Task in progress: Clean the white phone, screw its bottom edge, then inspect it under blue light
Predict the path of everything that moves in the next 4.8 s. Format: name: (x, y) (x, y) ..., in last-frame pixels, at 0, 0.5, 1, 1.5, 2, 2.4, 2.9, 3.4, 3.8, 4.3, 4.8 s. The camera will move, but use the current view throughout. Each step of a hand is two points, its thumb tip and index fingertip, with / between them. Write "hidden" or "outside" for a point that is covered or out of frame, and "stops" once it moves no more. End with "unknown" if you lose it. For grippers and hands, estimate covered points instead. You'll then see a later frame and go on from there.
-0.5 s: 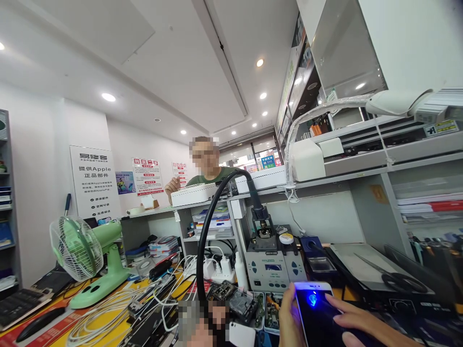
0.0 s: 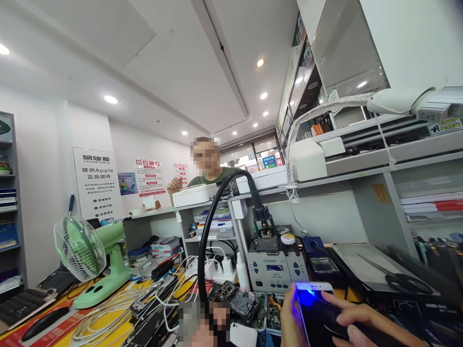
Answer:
white smartphone with black screen: (320, 322) (330, 338) (324, 335) (325, 335) (325, 335) (327, 336) (326, 336) (322, 336) (323, 338) (323, 334) (325, 339)
black UV flashlight with wrist strap: hidden (387, 344) (389, 346) outside outside (383, 346) outside (382, 339) (368, 346) (360, 336) (353, 344)
left hand: (296, 279)/(327, 290) (291, 281)/(322, 287) (294, 284)/(317, 283) (295, 284)/(319, 287) (293, 285)/(307, 281) (294, 283)/(320, 285) (294, 283)/(322, 290) (294, 283)/(324, 293) (291, 282)/(322, 293) (292, 282)/(321, 290) (292, 285)/(313, 288)

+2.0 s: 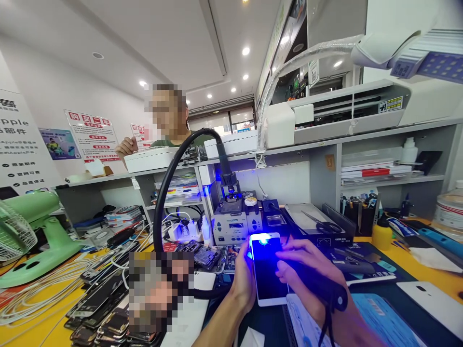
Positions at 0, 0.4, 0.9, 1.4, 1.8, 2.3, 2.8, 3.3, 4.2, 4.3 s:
black UV flashlight with wrist strap: (307, 276) (310, 270) (307, 277) (309, 266) (299, 272) (295, 267) (289, 273) stops
left hand: (250, 237)/(262, 233) (251, 235)/(272, 235) (251, 235)/(273, 238) (251, 235)/(274, 240) (249, 235)/(273, 240) (249, 235)/(272, 238) (249, 237)/(266, 237) (249, 235)/(270, 237) (249, 238)/(265, 236) (250, 239)/(265, 235)
right hand: (282, 265)/(276, 257) (285, 260)/(286, 257) (284, 265)/(280, 259) (285, 257)/(285, 253) (281, 265)/(280, 259) (278, 263)/(277, 257) (274, 269)/(267, 256) (269, 266)/(264, 257) (267, 267)/(261, 255) (267, 267)/(260, 255)

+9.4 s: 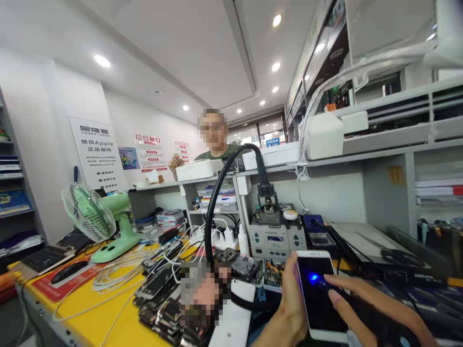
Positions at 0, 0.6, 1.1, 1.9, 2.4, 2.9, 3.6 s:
black UV flashlight with wrist strap: (365, 314) (380, 308) (383, 308) (379, 314) (383, 308) (372, 310) (373, 312)
right hand: (332, 295)/(327, 274) (340, 284)/(332, 282) (348, 288)/(349, 285) (342, 293)/(330, 279) (349, 285)/(344, 280) (344, 296)/(330, 276) (340, 298)/(331, 284)

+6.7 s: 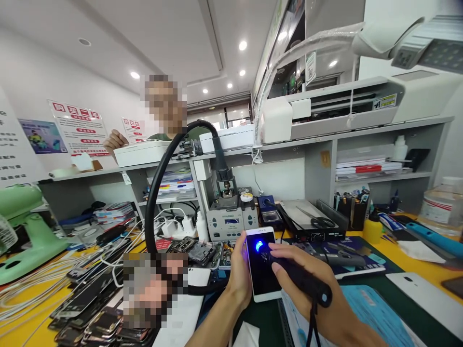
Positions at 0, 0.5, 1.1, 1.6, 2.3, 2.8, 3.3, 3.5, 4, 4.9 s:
black UV flashlight with wrist strap: (297, 275) (290, 266) (296, 277) (303, 272) (300, 267) (300, 271) (291, 268) (293, 266) stops
right hand: (276, 266)/(271, 253) (270, 258)/(271, 252) (271, 266)/(264, 249) (276, 256)/(272, 250) (276, 260)/(269, 244) stops

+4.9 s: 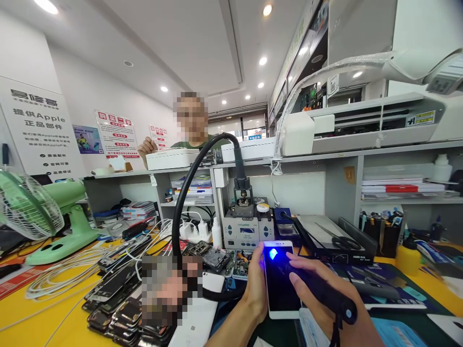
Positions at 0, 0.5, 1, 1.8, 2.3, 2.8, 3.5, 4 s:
black UV flashlight with wrist strap: (318, 288) (313, 287) (315, 280) (332, 272) (321, 278) (314, 277) (311, 280) (309, 286)
left hand: (265, 243)/(289, 249) (265, 242)/(286, 245) (262, 241)/(284, 244) stops
right hand: (294, 279)/(288, 263) (290, 276)/(284, 260) (291, 272)/(286, 256) (309, 261)/(306, 250) (298, 266)/(296, 262) (293, 267)/(289, 262) (290, 271)/(287, 266) (289, 279)/(288, 278)

